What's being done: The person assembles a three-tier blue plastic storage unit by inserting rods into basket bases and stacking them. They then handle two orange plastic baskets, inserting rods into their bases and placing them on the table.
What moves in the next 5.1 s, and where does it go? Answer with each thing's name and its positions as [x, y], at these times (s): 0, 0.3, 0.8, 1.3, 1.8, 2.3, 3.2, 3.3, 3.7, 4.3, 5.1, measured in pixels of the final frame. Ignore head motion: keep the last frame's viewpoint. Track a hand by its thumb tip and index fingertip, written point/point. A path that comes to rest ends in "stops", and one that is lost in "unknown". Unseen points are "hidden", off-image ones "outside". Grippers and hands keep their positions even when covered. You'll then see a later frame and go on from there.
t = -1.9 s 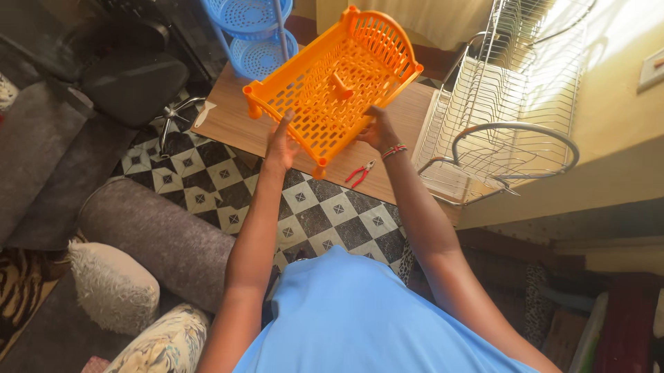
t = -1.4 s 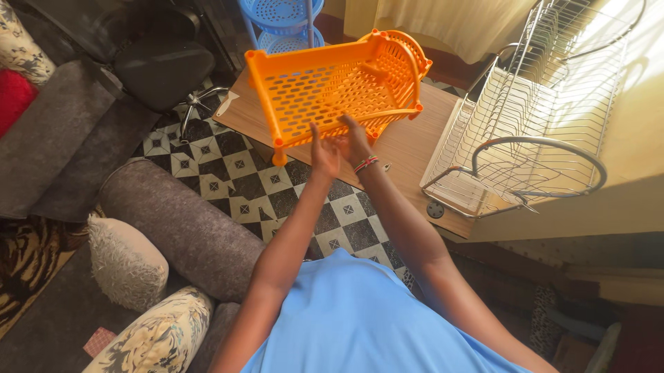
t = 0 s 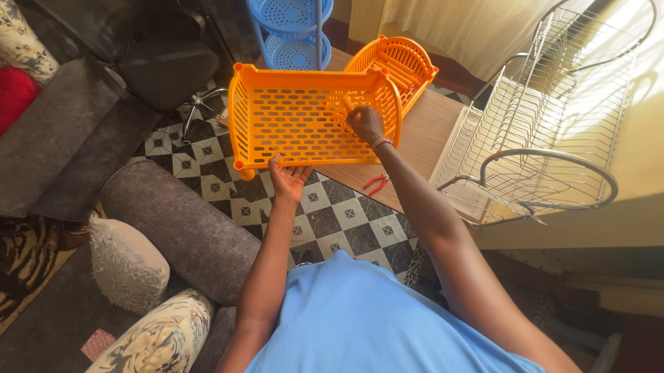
orange plastic basket with feet: [313, 117] [281, 113] [275, 109] [279, 108] [282, 105] [285, 107] [340, 85] [350, 86] [380, 82] [400, 78] [396, 91]
orange plastic basket without feet: [394, 75] [394, 75] [394, 75] [394, 75] [394, 75] [394, 75] [394, 75] [394, 75] [394, 75] [379, 76] [316, 108]
short orange plastic foot: [351, 108] [390, 89] [366, 114] [367, 119] [375, 121] [376, 124] [418, 93] [420, 94] hidden hidden hidden
left hand: [277, 155]/[286, 152] [249, 148]/[265, 142] [242, 149]/[257, 139] [248, 148]/[261, 140] [259, 147]/[271, 142] [261, 148]/[275, 143] [324, 132]/[332, 127] [335, 130]/[347, 125] [362, 184]/[363, 172] [356, 117]/[352, 117] [285, 142]/[281, 139]
right hand: [347, 118]/[350, 112] [385, 99]/[391, 81] [375, 100]/[361, 103] [384, 100]/[358, 105] [376, 101]/[373, 104] [381, 110]/[375, 109] [336, 132]/[352, 119] [345, 129]/[355, 121] [398, 118]/[395, 111] [423, 109]/[422, 106] [411, 121]/[411, 118]

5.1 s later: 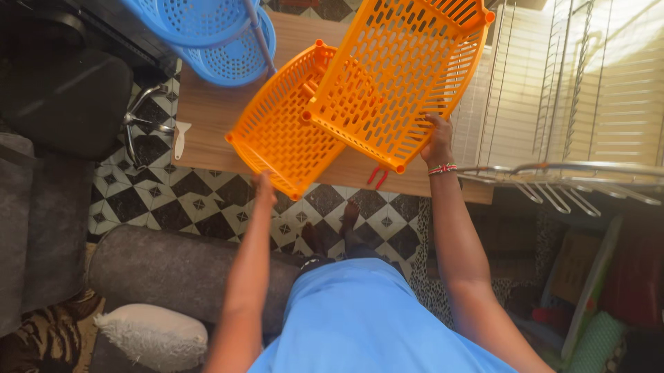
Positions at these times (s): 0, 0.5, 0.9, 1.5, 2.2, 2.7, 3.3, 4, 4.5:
orange plastic basket with feet: [399, 75] [382, 90] [402, 86] [417, 87] [397, 94] [401, 94] [407, 94] stops
orange plastic basket without feet: [296, 122] [267, 121] [273, 120] [279, 116] [258, 120] [270, 121] stops
orange plastic rod: hidden hidden [314, 103] [314, 103] [314, 103] [314, 103] [314, 103] [270, 100] [275, 97]
orange plastic rod: hidden hidden [295, 124] [295, 124] [295, 124] [295, 124] [295, 124] [273, 122] [279, 112]
orange plastic rod: hidden hidden [272, 122] [272, 122] [272, 122] [272, 122] [272, 122] [248, 120] [250, 119]
left hand: [271, 170]/[264, 163] [218, 138]/[195, 138] [342, 110]/[340, 98] [337, 145]/[338, 134] [298, 160]/[302, 152] [371, 159]/[369, 151] [318, 149]/[321, 139] [259, 144]/[243, 134] [265, 133]/[261, 135]
right hand: [430, 115]/[428, 106] [410, 128]/[406, 119] [441, 113]/[441, 104] [467, 102]/[465, 100] [440, 103]/[438, 99] [443, 115]/[452, 101] [371, 114]/[363, 103] [277, 145]/[289, 115] [284, 125]/[295, 107]

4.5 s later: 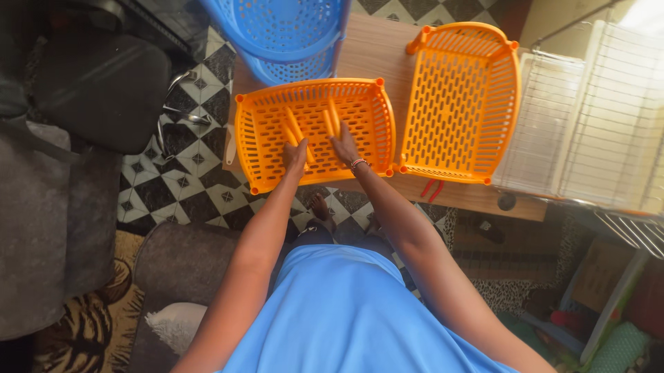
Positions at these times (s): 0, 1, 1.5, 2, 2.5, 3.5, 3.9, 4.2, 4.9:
orange plastic rod: [335, 117] [461, 173] [465, 203] [448, 198] [436, 188] hidden hidden hidden hidden
orange plastic rod: [329, 125] [395, 182] [394, 202] [384, 198] [381, 198] [529, 192] [535, 183] [541, 180] [537, 173]
orange plastic rod: [297, 131] [394, 193] [394, 214] [384, 211] [382, 210] [487, 178] [481, 143] [481, 146] [487, 147]
orange plastic rod: [290, 137] [374, 185] [374, 206] [366, 203] [364, 203] [447, 169] [449, 129] [451, 131] [455, 137]
left hand: [306, 141]/[299, 141] [398, 183]/[391, 177] [397, 199]/[386, 191] [389, 198]/[378, 191] [386, 197]/[374, 191] [453, 177]/[444, 171] [447, 146]/[436, 141] [443, 148]/[437, 141] [445, 149]/[444, 140]
right hand: [328, 134]/[339, 115] [440, 171]/[437, 156] [443, 178]/[453, 171] [427, 180]/[429, 171] [418, 177]/[421, 172] [530, 172]/[515, 167] [521, 179]/[534, 173] [523, 177]/[534, 171] [536, 165]/[527, 174]

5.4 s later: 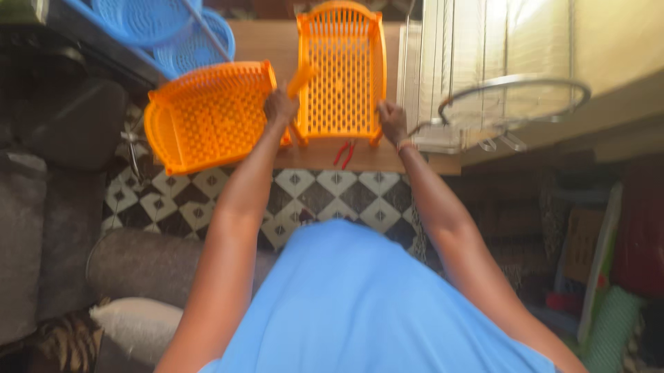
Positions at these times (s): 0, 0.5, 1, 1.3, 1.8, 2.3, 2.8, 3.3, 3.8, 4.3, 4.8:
orange plastic rod: [382, 110] [373, 94] [373, 92] [372, 98] [380, 101] [388, 104] stops
orange plastic rod: [303, 80] [293, 76] [296, 77] [294, 77] [286, 29] [306, 15] outside outside outside outside outside
orange plastic rod: [296, 82] [288, 79] [291, 81] [289, 81] [275, 33] [284, 10] [298, 24] outside outside [295, 0] outside
left hand: [296, 97]/[286, 88] [293, 94]/[283, 89] [293, 94]/[286, 87] [290, 95]/[283, 88] [289, 26]/[296, 28] [300, 14]/[303, 20] [307, 31]/[306, 22] [291, 1]/outside [297, 0]/outside [300, 9]/outside outside
right hand: [380, 103]/[377, 115] [373, 84]/[374, 98] [374, 81]/[374, 94] [372, 87]/[374, 100] [344, 59]/[344, 57] [320, 27]/[320, 26] outside outside outside outside outside

